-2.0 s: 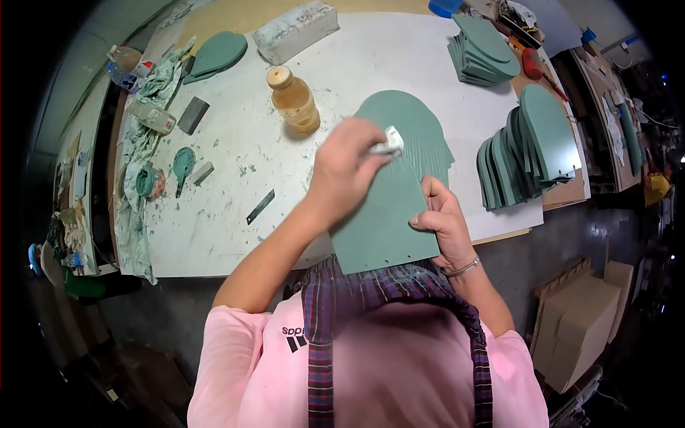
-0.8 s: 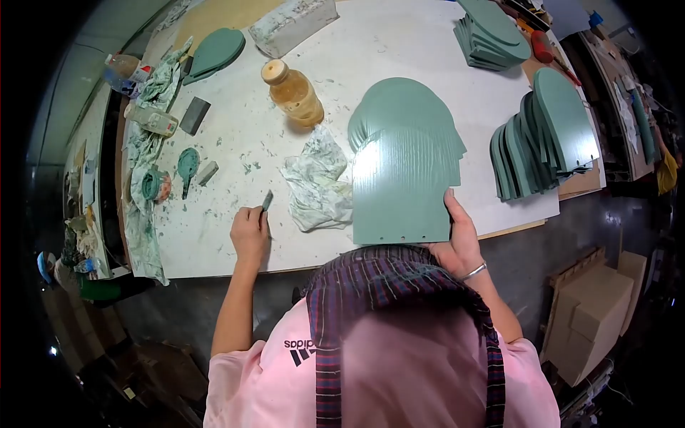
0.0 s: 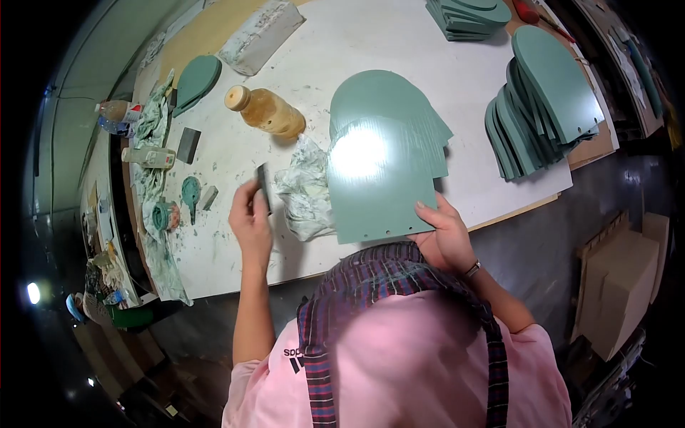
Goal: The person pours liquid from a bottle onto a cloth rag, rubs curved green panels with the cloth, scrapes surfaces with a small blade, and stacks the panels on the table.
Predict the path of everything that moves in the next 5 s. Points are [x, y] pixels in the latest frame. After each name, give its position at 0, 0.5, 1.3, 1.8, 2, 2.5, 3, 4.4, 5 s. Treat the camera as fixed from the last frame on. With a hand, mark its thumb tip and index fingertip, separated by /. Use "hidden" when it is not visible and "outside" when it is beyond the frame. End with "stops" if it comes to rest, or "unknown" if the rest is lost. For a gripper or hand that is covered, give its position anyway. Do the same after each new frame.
small dark scraper blade: [263, 187] [406, 139] [400, 138] [400, 140] [398, 142] [397, 134] [400, 154] [399, 144] [391, 135]
left hand: [265, 198]/[264, 186] [384, 141]/[397, 130] [381, 141]/[393, 134] [386, 142]/[395, 135] [386, 146]/[395, 139] [379, 135]/[388, 125] [387, 148]/[398, 141] [385, 145]/[395, 135] [383, 138]/[387, 137]
right hand: [420, 202]/[407, 186] [418, 194]/[405, 184] [415, 192]/[403, 182] [418, 191]/[405, 182] [417, 190]/[405, 180] [416, 188]/[404, 179] [415, 186]/[403, 176] stops

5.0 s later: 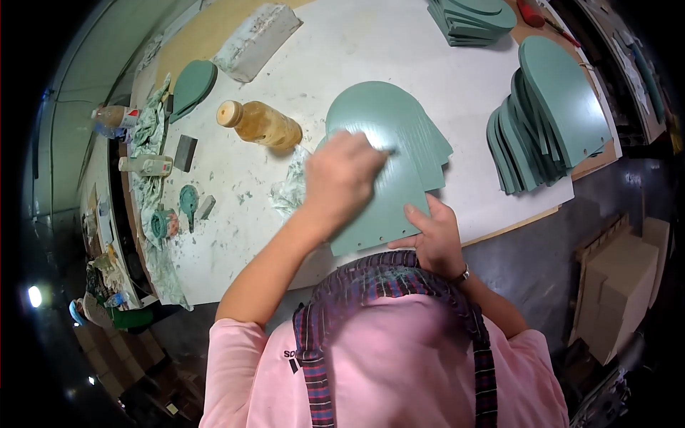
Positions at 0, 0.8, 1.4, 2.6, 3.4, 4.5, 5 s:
green arch-shaped panel: [379, 190] [376, 183] [370, 188] [385, 133] stops
stained white cloth rag: [290, 186] [290, 186] [290, 186] [282, 249] [270, 215] [239, 236] [229, 209]
small dark scraper blade: [389, 152] [375, 160] [243, 169] stops
left hand: [379, 160]/[384, 158] [356, 172]/[357, 174] [293, 208]/[276, 178] [247, 226]/[272, 207] [254, 236]/[245, 221] [222, 232]/[226, 215] [203, 200]/[209, 186]
right hand: [408, 204]/[396, 197] [406, 204]/[393, 195] [391, 245]/[384, 207] [315, 230]/[298, 202] [272, 188]/[258, 182] [248, 155]/[271, 117] [247, 155]/[250, 123]

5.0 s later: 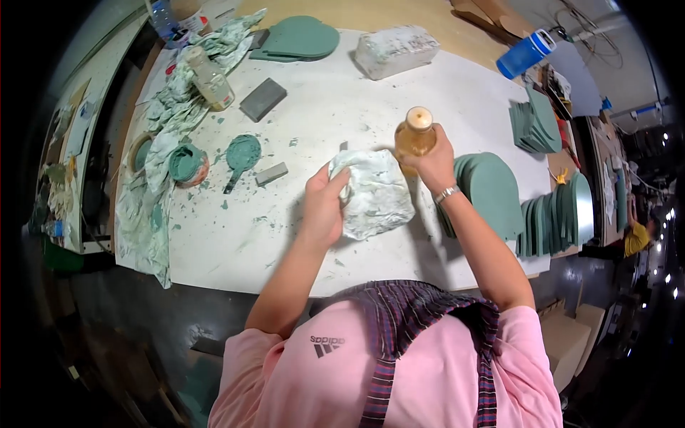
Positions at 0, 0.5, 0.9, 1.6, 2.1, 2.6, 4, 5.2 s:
green arch-shaped panel: [496, 195] [496, 195] [496, 195] [496, 195] [496, 195] [496, 195] [514, 217] [489, 260]
stained white cloth rag: [372, 194] [364, 194] [364, 192] [382, 191] [505, 185] [491, 140] [479, 165] [413, 199]
bottle of amber liquid: [415, 139] [405, 153] [413, 145] [420, 129] stops
left hand: [348, 169]/[357, 158] [335, 168]/[345, 153] [333, 168]/[345, 154] [357, 175]/[368, 160] [522, 212]/[538, 199] [504, 174]/[517, 171] [484, 193]/[490, 176] [430, 168]/[426, 183]
right hand: [402, 153]/[421, 130] [406, 158]/[395, 138] [413, 151]/[403, 133] [427, 146]/[437, 119] [505, 232]/[517, 215] [508, 231]/[523, 217] [534, 244]/[532, 226] [509, 285]/[503, 267]

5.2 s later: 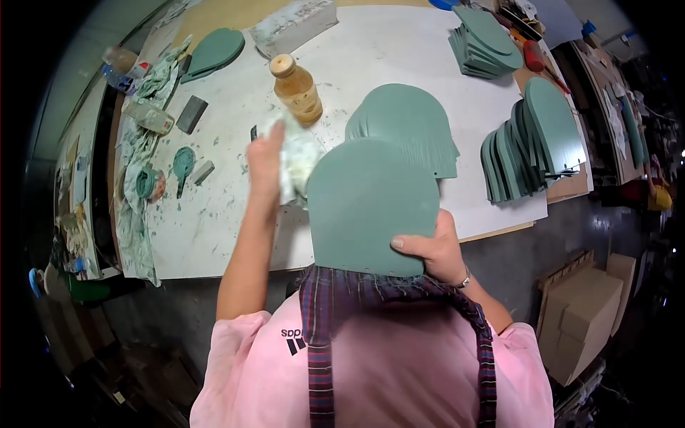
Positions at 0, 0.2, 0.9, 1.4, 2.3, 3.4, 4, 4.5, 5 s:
green arch-shaped panel: [374, 209] [369, 216] [353, 242] [357, 229] [357, 237] [369, 218] [368, 220] [365, 226] [422, 137]
stained white cloth rag: [296, 160] [306, 156] [331, 162] [289, 164] [296, 170] [308, 236] [302, 171] [329, 171] [319, 207]
left hand: [282, 125]/[295, 141] [360, 174]/[361, 157] [383, 191]/[393, 178] [355, 161]/[366, 138] [375, 200]/[386, 165] [312, 197]/[318, 188] [307, 142]/[321, 132] [334, 166]/[344, 168] [316, 199]/[325, 180]
right hand: [397, 239]/[388, 216] [383, 227]/[375, 205] [379, 238]/[371, 214] [380, 249]/[369, 222] [378, 248]/[365, 217] [394, 241]/[385, 219] [397, 242]/[384, 221] [390, 247]/[380, 228] [439, 113]/[431, 112]

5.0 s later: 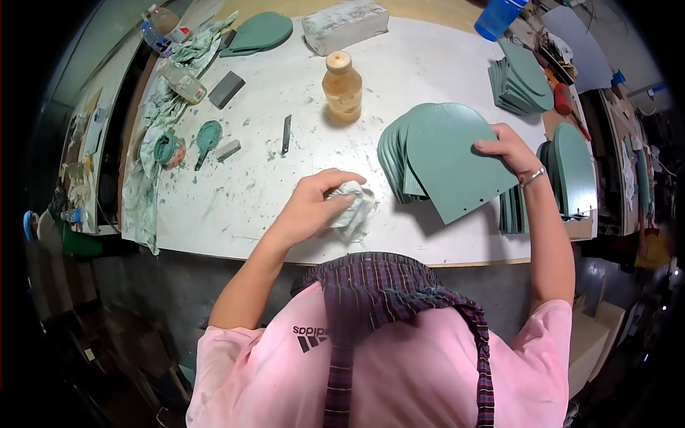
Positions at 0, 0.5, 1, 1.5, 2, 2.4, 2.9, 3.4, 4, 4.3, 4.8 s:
green arch-shaped panel: [458, 160] [439, 163] stops
stained white cloth rag: [352, 208] [363, 181] [331, 161] [310, 153] [316, 157] [316, 155] [322, 144] [380, 117] [399, 128] [388, 125] [423, 105]
bottle of amber liquid: [342, 89] [342, 89] [342, 89] [323, 92] [351, 101] [352, 96] [357, 78] stops
left hand: [351, 199]/[363, 183] [348, 175]/[367, 145] [303, 150]/[313, 140] [270, 142]/[279, 135] [290, 135]/[300, 128] [288, 139]/[298, 131] [306, 137]/[316, 130] [390, 137]/[416, 120] [392, 147]/[415, 136] [389, 148]/[413, 136] [406, 118]/[431, 110]
right hand: [478, 142]/[469, 139] [384, 165]/[375, 123] [359, 104]/[368, 83] [319, 106]/[329, 80] [352, 110]/[343, 95] [346, 107]/[348, 93] [356, 95]/[362, 69] [447, 112]/[452, 111] stops

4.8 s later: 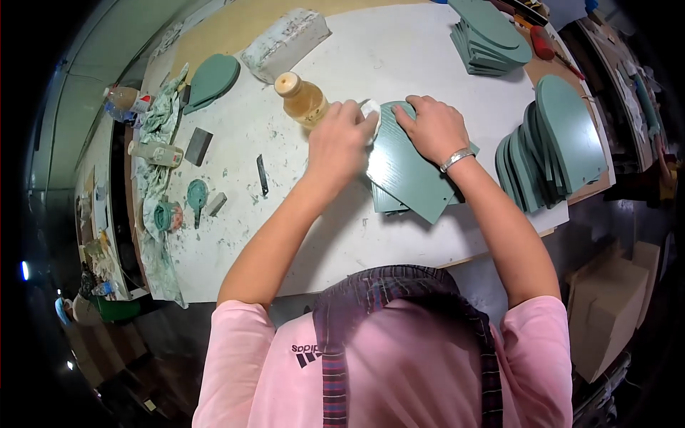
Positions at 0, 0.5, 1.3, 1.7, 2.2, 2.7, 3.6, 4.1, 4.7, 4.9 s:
green arch-shaped panel: [412, 166] [412, 166] [412, 166] [407, 171] [393, 209] [379, 210] [423, 193] [403, 224] [387, 233] [386, 234]
stained white cloth rag: [367, 116] [346, 182] [329, 155] [351, 208] [306, 194] [302, 219] [354, 263] [340, 168] [302, 222] [306, 229]
left hand: [354, 136]/[378, 117] [378, 211]/[402, 196] [332, 181]/[351, 161] [359, 168]/[358, 165] [306, 162]/[311, 153] [309, 194]/[330, 190] [375, 242]/[376, 223] [344, 175]/[354, 144] [302, 170]/[313, 170] [333, 202]/[333, 179]
right hand: [400, 110]/[413, 107] [398, 110]/[413, 111] [400, 112]/[413, 110] [394, 125]/[394, 112] [429, 166]/[415, 169] [442, 168]/[421, 164] [478, 191]/[445, 169] [423, 260]/[413, 220] [414, 257]/[394, 221] [413, 253]/[395, 219]

